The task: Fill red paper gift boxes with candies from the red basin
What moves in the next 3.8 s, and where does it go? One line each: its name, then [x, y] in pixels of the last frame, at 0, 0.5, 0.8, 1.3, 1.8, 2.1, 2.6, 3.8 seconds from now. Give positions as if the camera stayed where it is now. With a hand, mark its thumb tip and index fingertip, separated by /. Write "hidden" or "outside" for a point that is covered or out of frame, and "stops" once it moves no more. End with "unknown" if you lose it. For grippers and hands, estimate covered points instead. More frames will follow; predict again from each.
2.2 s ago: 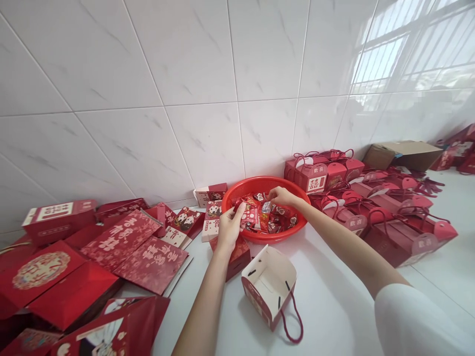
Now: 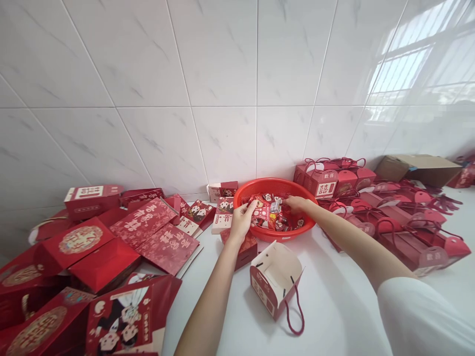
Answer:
red and white candy packets: [260, 211] [260, 212] [259, 213] [261, 222] hidden hidden hidden hidden
orange-red wrapped candy: hidden [279, 206] [278, 222] [279, 279] [279, 279] [279, 279] hidden hidden
left hand: [261, 200]/[256, 212] [259, 200]/[253, 213] [259, 199]/[254, 212] [265, 204]/[259, 216] [279, 255]/[282, 254] [271, 273]/[272, 260] [269, 296]/[277, 284] [274, 280]/[283, 266]
right hand: [288, 214]/[284, 207] [283, 213]/[280, 210] [284, 227]/[282, 227] [289, 251]/[287, 256] [297, 280]/[275, 254] [304, 289]/[273, 250] [289, 268]/[278, 240] [314, 286]/[316, 299]

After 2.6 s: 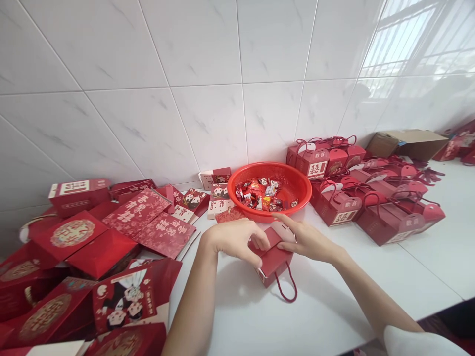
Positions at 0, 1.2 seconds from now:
left hand: [261, 268]/[269, 257] [267, 255]/[275, 242]
right hand: [280, 243]/[270, 219] [301, 255]/[304, 266]

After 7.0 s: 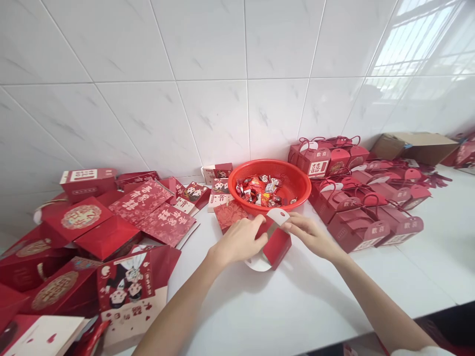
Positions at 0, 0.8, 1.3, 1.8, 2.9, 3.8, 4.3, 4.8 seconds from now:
red gift box with rounded flaps: [272, 242] [274, 264] [272, 250] [276, 244] [270, 238] stops
left hand: [263, 233]/[264, 232] [270, 268]/[261, 250] [263, 232]/[267, 216] [268, 243]/[263, 228] [255, 186]/[256, 186] [253, 188]/[253, 187] stops
right hand: [284, 223]/[284, 237] [294, 275]/[280, 230] [290, 255]/[282, 219] [289, 259]/[284, 217] [267, 206]/[252, 198] [269, 206]/[270, 199] [257, 204]/[253, 200] [256, 185]/[259, 185]

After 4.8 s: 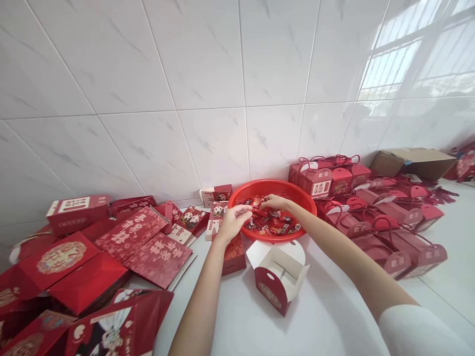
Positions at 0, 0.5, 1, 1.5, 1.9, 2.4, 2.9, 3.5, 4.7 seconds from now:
handful of red wrapped candies: [252, 211] [253, 210] [254, 210] [254, 211] [254, 210] [254, 211] [243, 207] [241, 207] [284, 282]
left hand: [252, 213]/[254, 209] [253, 213]/[254, 209] [253, 213]/[254, 210] [253, 214]/[254, 210] [253, 213]/[254, 209] [253, 212]/[253, 208] [235, 201]/[238, 198] [233, 201]/[237, 199] [269, 267]/[261, 272]
right hand: [259, 208]/[261, 208] [269, 218]/[271, 217] [274, 237]/[277, 228] [273, 226]/[268, 223] [265, 211]/[267, 211] [264, 202]/[266, 201] unknown

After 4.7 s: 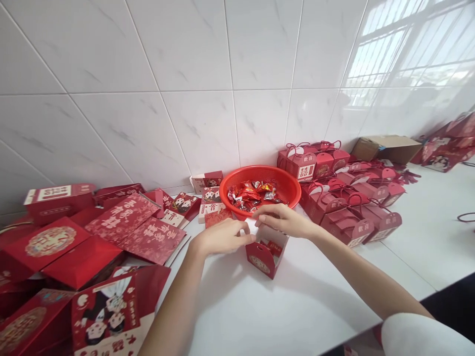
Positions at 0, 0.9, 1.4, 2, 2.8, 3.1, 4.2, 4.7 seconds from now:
red gift box with rounded flaps: [266, 249] [274, 267] [275, 268] [276, 264] [292, 253] [301, 255] hidden hidden
left hand: [256, 237]/[249, 242] [261, 280]/[267, 267] [270, 271]/[268, 262] [283, 273]/[276, 253] [295, 255]/[286, 254] [297, 256]/[294, 246] [194, 202]/[193, 203] [198, 219]/[196, 213]
right hand: [257, 218]/[252, 221] [278, 249]/[285, 226] [292, 243]/[285, 243] [287, 259]/[287, 246] [287, 268]/[285, 247] [300, 260]/[299, 239] [388, 185]/[401, 193] [300, 229]/[296, 223]

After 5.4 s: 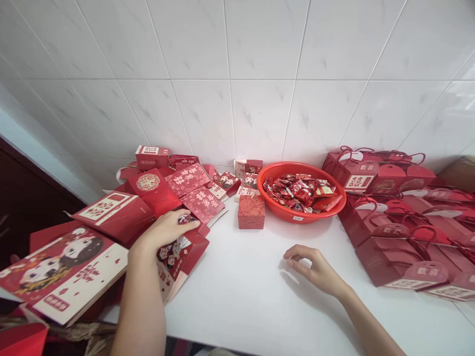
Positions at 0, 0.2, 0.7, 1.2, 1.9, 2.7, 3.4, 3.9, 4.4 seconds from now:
red gift box with white label and ribbon: [115, 218] [115, 218] [115, 218] [128, 191] [290, 249] [284, 244] [285, 243] stops
right hand: [287, 259]/[285, 262] [286, 260]/[283, 264] [284, 264]/[281, 269] [281, 263]/[280, 268] [300, 265]/[300, 217] [293, 242]/[281, 241] [301, 247]/[301, 223] [311, 221]/[304, 215] [289, 206]/[276, 192]

